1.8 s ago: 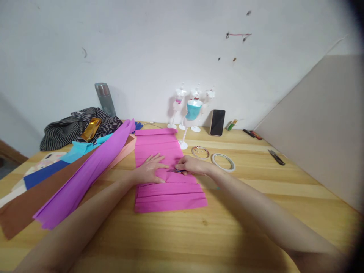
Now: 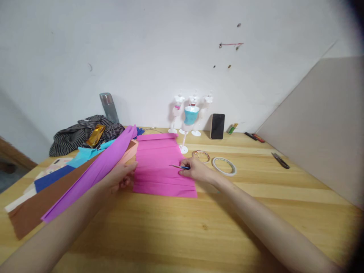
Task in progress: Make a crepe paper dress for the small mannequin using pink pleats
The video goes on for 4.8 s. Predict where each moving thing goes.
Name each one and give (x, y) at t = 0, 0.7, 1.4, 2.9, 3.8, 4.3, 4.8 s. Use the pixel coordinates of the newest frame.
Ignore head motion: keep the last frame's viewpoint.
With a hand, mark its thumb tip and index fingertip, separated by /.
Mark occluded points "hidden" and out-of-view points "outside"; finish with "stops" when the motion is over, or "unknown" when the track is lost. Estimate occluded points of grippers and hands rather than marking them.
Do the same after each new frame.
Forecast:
pink pleated crepe paper sheet: (161, 166) (159, 158) (158, 155) (163, 149) (161, 147) (162, 150) (165, 150)
small blue thread snips: (182, 168) (182, 159) (186, 153) (207, 149) (198, 155) (206, 155) (209, 147)
right hand: (181, 172)/(187, 172) (179, 164)/(184, 165) (179, 160)/(186, 160) (200, 143)/(197, 146) (194, 150)/(188, 148) (195, 149)/(193, 151) (197, 147)/(196, 141)

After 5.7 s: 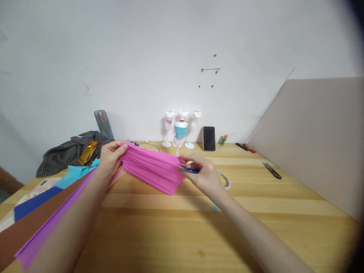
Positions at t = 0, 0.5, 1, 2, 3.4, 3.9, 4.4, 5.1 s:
small blue thread snips: (189, 170) (184, 173) (187, 169) (191, 161) (182, 176) (188, 174) (185, 160) (186, 167)
left hand: (129, 145)/(128, 146) (130, 149)/(129, 148) (131, 150)/(130, 151) (138, 149)/(135, 150) (137, 148)/(130, 148) (139, 157)/(135, 155) (139, 149)/(137, 149) (160, 178)/(166, 184)
right hand: (179, 167)/(179, 160) (185, 169)/(178, 160) (188, 167)/(185, 170) (182, 165)/(188, 168) (186, 170)/(179, 170) (191, 167)/(181, 167) (180, 159)/(181, 160) (175, 164)/(167, 158)

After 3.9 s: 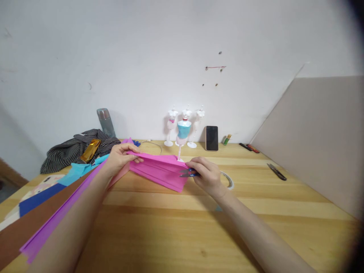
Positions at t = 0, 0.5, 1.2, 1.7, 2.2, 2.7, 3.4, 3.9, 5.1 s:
pink pleated crepe paper sheet: (159, 169) (156, 168) (157, 166) (162, 192) (157, 221) (154, 182) (156, 181) (157, 180) (164, 179)
small blue thread snips: (191, 174) (188, 159) (189, 167) (192, 176) (187, 194) (199, 162) (202, 161) (201, 158) (210, 157)
left hand: (142, 156)/(138, 154) (141, 147)/(139, 147) (163, 178)/(169, 183) (156, 172)/(153, 167) (154, 180)/(168, 157) (143, 154)/(146, 148) (138, 151)/(133, 149) (138, 150)/(133, 148) (148, 154)/(145, 155)
right hand: (194, 167)/(184, 166) (183, 159)/(183, 160) (178, 163)/(170, 157) (177, 182)/(171, 191) (176, 210)/(176, 226) (185, 166)/(179, 159) (189, 158)/(186, 153) (186, 163)/(186, 151) (197, 157)/(194, 156)

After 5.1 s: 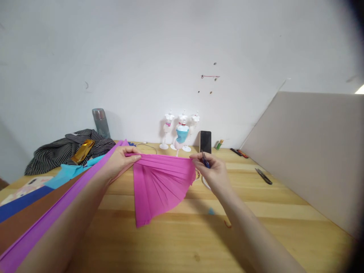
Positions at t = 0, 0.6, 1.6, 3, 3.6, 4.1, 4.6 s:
pink pleated crepe paper sheet: (160, 182) (161, 185) (153, 188) (164, 197) (169, 198) (158, 172) (160, 171)
small blue thread snips: (205, 161) (201, 162) (179, 182) hidden hidden (201, 158) (208, 155)
left hand: (145, 156)/(142, 157) (141, 166)/(144, 158) (152, 171)/(144, 174) (158, 172)/(153, 172) (162, 175)/(162, 169) (137, 157)/(137, 152) (137, 164)/(138, 158)
right hand: (192, 160)/(190, 160) (189, 164)/(189, 168) (166, 181)/(162, 183) unknown

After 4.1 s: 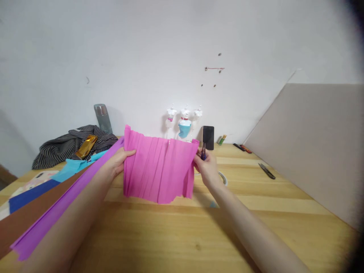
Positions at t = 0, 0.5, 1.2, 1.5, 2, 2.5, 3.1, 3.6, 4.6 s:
pink pleated crepe paper sheet: (160, 167) (162, 165) (161, 169) (163, 166) (164, 165) (152, 176) (143, 160) (150, 162) (141, 152)
small blue thread snips: (204, 152) (211, 149) (202, 153) (203, 152) (204, 151) (166, 194) (171, 186) (182, 170) (179, 173)
left hand: (139, 151)/(139, 147) (140, 158)/(140, 154) (149, 165)/(149, 156) (148, 158)/(149, 153) (147, 159)/(146, 153) (139, 159)/(141, 154) (137, 148)/(141, 147) unknown
right hand: (190, 153)/(191, 156) (201, 149)/(202, 151) (191, 153)/(191, 152) (195, 151)/(194, 152) (197, 149)/(197, 148) (156, 203)/(158, 201) (162, 179)/(163, 185) (178, 161)/(177, 166) (177, 164)/(174, 178)

